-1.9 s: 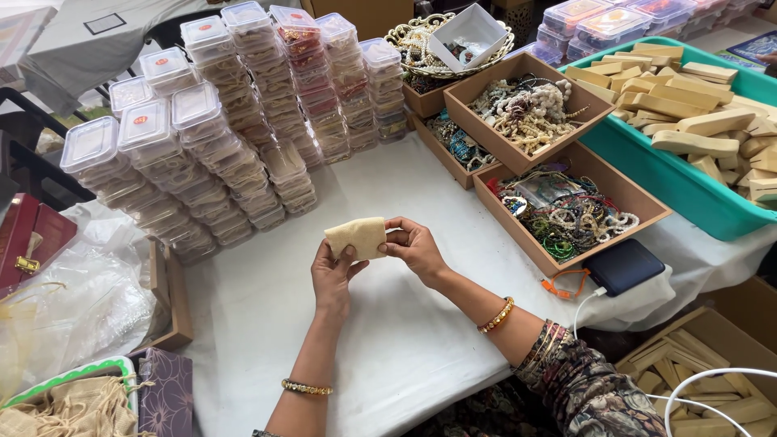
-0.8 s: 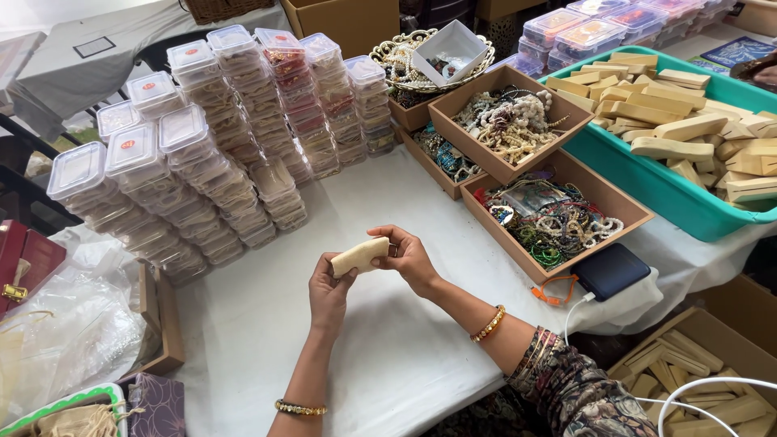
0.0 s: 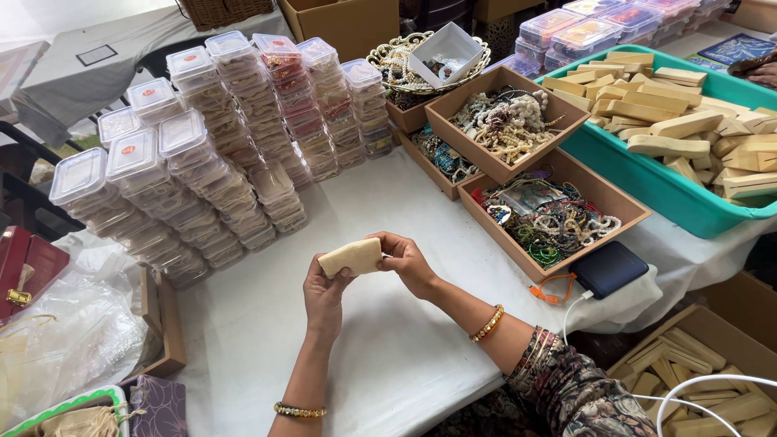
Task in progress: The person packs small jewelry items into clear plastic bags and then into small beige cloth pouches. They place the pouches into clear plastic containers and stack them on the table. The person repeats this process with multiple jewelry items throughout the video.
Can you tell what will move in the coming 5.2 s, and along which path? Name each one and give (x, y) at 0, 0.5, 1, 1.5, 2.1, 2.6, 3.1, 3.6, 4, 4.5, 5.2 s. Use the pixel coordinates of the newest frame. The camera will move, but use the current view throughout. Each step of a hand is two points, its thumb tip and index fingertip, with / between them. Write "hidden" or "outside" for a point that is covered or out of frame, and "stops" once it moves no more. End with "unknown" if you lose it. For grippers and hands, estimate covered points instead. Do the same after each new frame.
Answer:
beige cloth pouch: (351, 257) (356, 261) (358, 266) (349, 264) (354, 266) (364, 266) (363, 270) (358, 274) (357, 275) (332, 245) (338, 246)
left hand: (347, 265)/(341, 261) (351, 267)/(347, 263) (352, 271)/(349, 266) (342, 270)/(338, 262) (356, 269)/(345, 259) (360, 262)/(355, 261) (356, 263)/(347, 257) (306, 303)/(289, 262) outside outside outside
right hand: (377, 264)/(363, 245) (370, 257)/(365, 248) (365, 260)/(365, 246) (380, 264)/(358, 240) (353, 285)/(344, 251) (362, 280)/(358, 250) (362, 279)/(354, 266) (356, 290)/(348, 273) (358, 291)/(352, 273) (329, 261)/(323, 245) (336, 258)/(329, 244)

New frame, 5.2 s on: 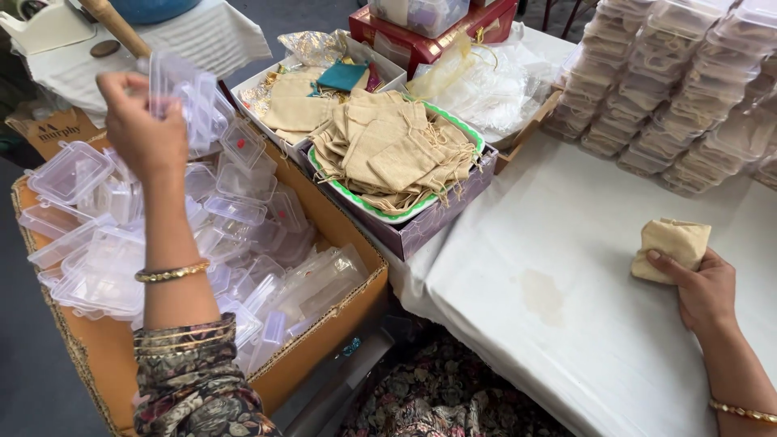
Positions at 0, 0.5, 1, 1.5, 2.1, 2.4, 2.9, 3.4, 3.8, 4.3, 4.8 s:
beige cloth pouch: (670, 250) (698, 276) outside (764, 304) (704, 304) (658, 307) (640, 309) (642, 318) (639, 325) (645, 335) (648, 300)
clear plastic container with hinged lid: (188, 102) (673, 188) (663, 266) (676, 321) (642, 293) (663, 286) (663, 295) (646, 309) (645, 310) (648, 316) (651, 290)
left hand: (176, 107)/(144, 86) (650, 182)/(668, 146) (680, 244)/(700, 185) (645, 269)/(673, 275) (620, 273)/(665, 218) (665, 253)/(694, 232) (671, 256)/(695, 249) (647, 300)/(650, 285) (630, 298)/(636, 303) (617, 338)/(615, 313) (633, 283)/(651, 251)
right hand: (655, 254)/(664, 238) (686, 280)/(697, 264) (767, 304)/outside (752, 312)/outside (690, 308)/(716, 292) (656, 322)/(671, 303) (638, 325)/(655, 302) (650, 322)/(676, 310) (642, 346)/(673, 326) (632, 367)/(661, 333) (668, 318)/(736, 281)

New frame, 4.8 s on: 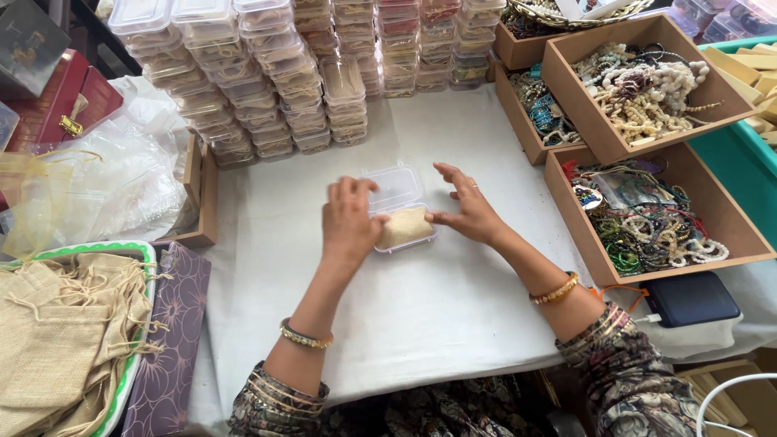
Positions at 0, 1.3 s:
clear plastic container with hinged lid: (401, 217) (405, 233)
left hand: (387, 224)/(375, 194) (392, 259)/(399, 214)
right hand: (424, 227)/(431, 170) (427, 257)/(410, 219)

